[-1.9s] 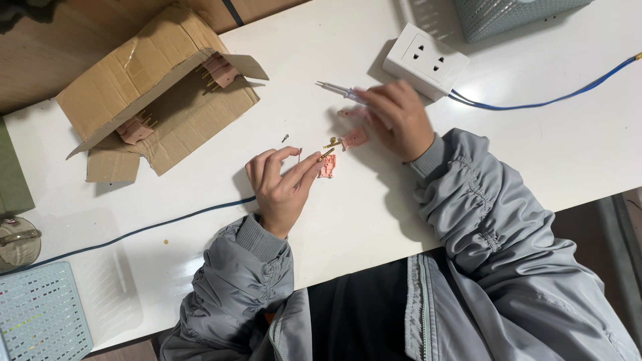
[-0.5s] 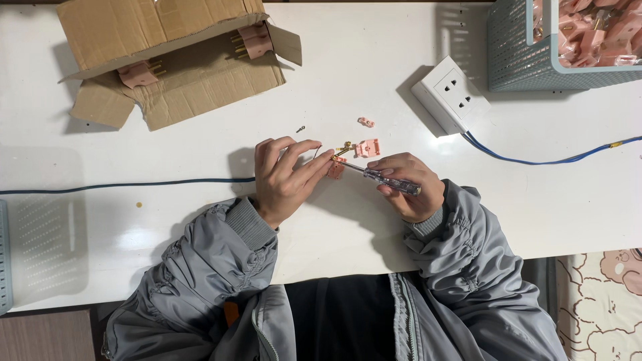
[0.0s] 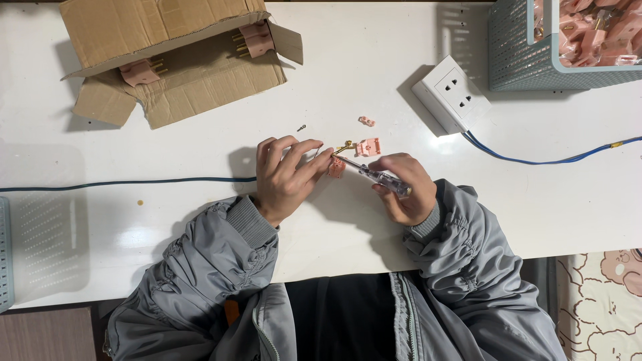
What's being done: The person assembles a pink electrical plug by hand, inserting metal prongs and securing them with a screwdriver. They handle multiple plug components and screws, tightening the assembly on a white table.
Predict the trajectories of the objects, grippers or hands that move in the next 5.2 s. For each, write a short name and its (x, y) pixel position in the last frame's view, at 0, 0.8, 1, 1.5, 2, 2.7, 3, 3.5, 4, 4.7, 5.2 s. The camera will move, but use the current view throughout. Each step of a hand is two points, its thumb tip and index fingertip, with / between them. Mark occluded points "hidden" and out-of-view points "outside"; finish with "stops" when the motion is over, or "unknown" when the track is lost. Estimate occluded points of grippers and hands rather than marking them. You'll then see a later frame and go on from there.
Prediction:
clear-handled screwdriver: (375, 175) (374, 171) (375, 170) (377, 169) (378, 167) (377, 166) (377, 167) (377, 164) (389, 96) (381, 98) (381, 98)
right hand: (379, 183)/(385, 163) (392, 187)/(400, 167) (392, 192)/(398, 172) (395, 189)/(397, 170) (408, 181)/(403, 160) (402, 181)/(397, 167) (400, 183)/(398, 165) (397, 173)/(401, 158) (406, 113)/(411, 95) (343, 166)/(343, 158) (338, 169)/(341, 162)

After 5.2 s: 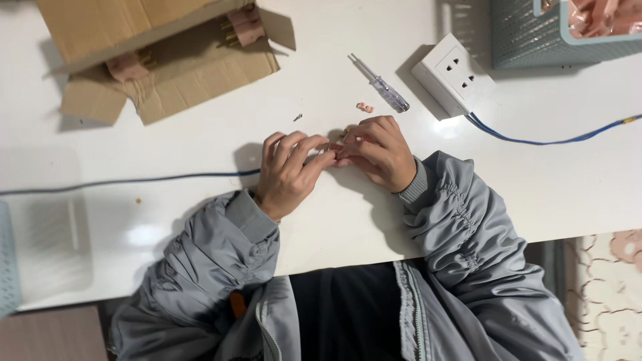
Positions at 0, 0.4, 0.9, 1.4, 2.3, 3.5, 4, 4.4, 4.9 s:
dark blue cable with stripped ends: (135, 179) (133, 179) (132, 180) (127, 183) (123, 181) (155, 157) stops
brass prong: (348, 143) (352, 142) (351, 127) hidden hidden (359, 122) (357, 123) (360, 120) (359, 115)
left hand: (334, 153)/(334, 151) (328, 147)/(330, 143) (322, 141)/(324, 131) (306, 132)/(287, 99) (306, 140)/(297, 102) (348, 167)/(330, 134) (341, 145)/(339, 128) (359, 128)/(349, 122) (355, 118)/(352, 113)
right hand: (339, 159)/(341, 151) (356, 141)/(357, 137) (351, 123)/(358, 119) (349, 137)/(347, 126) (329, 122)/(324, 104) (369, 140)/(373, 125) (368, 115)/(368, 112) (365, 120)/(369, 115) (364, 119)/(367, 117)

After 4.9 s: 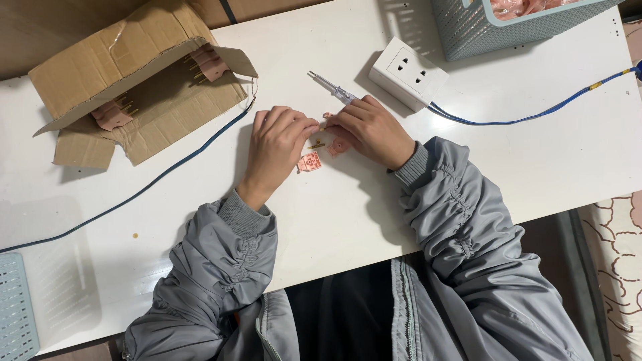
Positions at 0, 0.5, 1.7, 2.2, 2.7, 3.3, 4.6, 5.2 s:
brass prong: (322, 125) (320, 136) (316, 151) (316, 153) (316, 156) stops
pink plug cover shell: (338, 144) (338, 144) hidden hidden hidden (334, 151) (340, 131) (340, 131)
left hand: (317, 128)/(315, 124) (314, 138)/(313, 135) (310, 156)/(311, 154) (312, 157)/(311, 154) (310, 174)/(311, 156) (303, 176)/(307, 165) (303, 177)/(305, 158) (306, 184)/(294, 152)
right hand: (329, 129)/(331, 126) (324, 139)/(325, 134) (320, 155)/(321, 150) (318, 154)/(320, 148) (313, 158)/(317, 152) (334, 154)/(335, 138) (319, 161)/(319, 158) (320, 148)/(325, 137)

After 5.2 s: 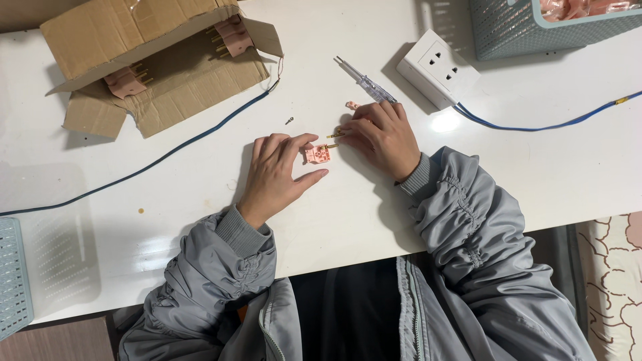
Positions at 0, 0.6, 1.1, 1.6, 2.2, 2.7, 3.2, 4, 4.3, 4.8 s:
brass prong: (336, 134) (356, 124) (371, 115) (343, 143) (337, 148) (329, 156) stops
left hand: (325, 172)/(316, 138) (328, 136)/(341, 131) (340, 131)/(344, 124) (336, 146)/(342, 141) (331, 151)/(337, 146) (323, 159)/(325, 155) (329, 160)/(329, 156) (326, 161)/(330, 157) (324, 161)/(328, 158) (322, 163)/(326, 161)
right hand: (341, 137)/(348, 126) (367, 125)/(371, 121) (377, 123)/(378, 114) (356, 144)/(352, 140) (346, 150)/(344, 147) (336, 158)/(333, 157) (336, 158)/(335, 155) stops

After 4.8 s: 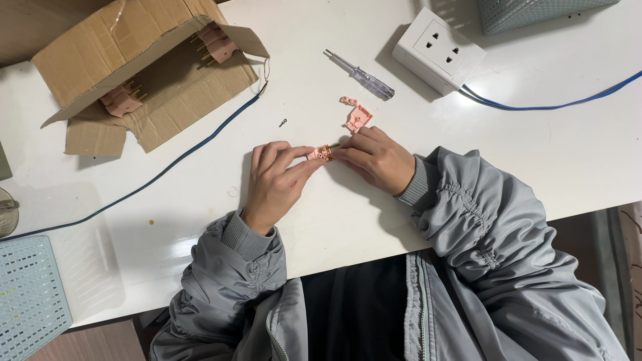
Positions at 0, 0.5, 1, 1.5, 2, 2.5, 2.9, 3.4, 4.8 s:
clear-handled screwdriver: (360, 75) (360, 75) (360, 75) (360, 75) (360, 75) (360, 75) (360, 75) (364, 73) (362, 140)
small pink retaining clip: (348, 101) (348, 101) (348, 101) (344, 96) (333, 115) (324, 154) stops
left hand: (318, 165)/(321, 162) (319, 164)/(318, 156) (317, 163)/(311, 147) (318, 165)/(314, 146) (316, 165)/(311, 144) (314, 165)/(310, 144) (316, 165)/(309, 140) (325, 168)/(315, 144) (326, 159)/(311, 154)
right hand: (337, 158)/(336, 155) (337, 158)/(336, 154) (363, 94)/(357, 90) (345, 93)/(345, 88) (338, 125)/(335, 105) (328, 160)/(326, 145) (326, 164)/(327, 136) (374, 79)/(380, 73) (374, 147)/(383, 132)

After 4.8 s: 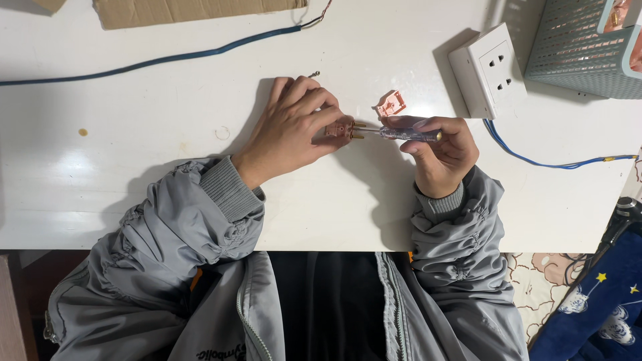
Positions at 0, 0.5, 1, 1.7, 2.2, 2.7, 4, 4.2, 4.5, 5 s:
clear-handled screwdriver: (396, 132) (395, 135) (389, 142) (381, 139) (376, 140) (372, 145) (386, 150) (395, 152) (397, 153) (400, 145)
pink plug base shell: (338, 129) (339, 130) (339, 130) (339, 130) (340, 129) (340, 130) (348, 127) (349, 132) (354, 131) (355, 129)
small pink retaining clip: (348, 130) (349, 131) (349, 131) (349, 131) (349, 130) hidden hidden hidden hidden (364, 131)
left hand: (351, 138)/(336, 126) (352, 138)/(336, 127) (353, 138)/(342, 124) (354, 136)/(336, 129) (353, 137)/(332, 130) (355, 142)/(336, 130) (354, 140)/(352, 127) (349, 156)/(339, 126) (361, 148)/(351, 135) (363, 146)/(351, 132)
right hand: (413, 147)/(424, 134) (405, 145)/(416, 132) (406, 154)/(409, 144) (405, 152)/(397, 131) (380, 159)/(387, 143) (403, 172)/(390, 141) (391, 158)/(389, 144) (395, 171)/(387, 151) (391, 157)/(388, 144) (409, 152)/(400, 137)

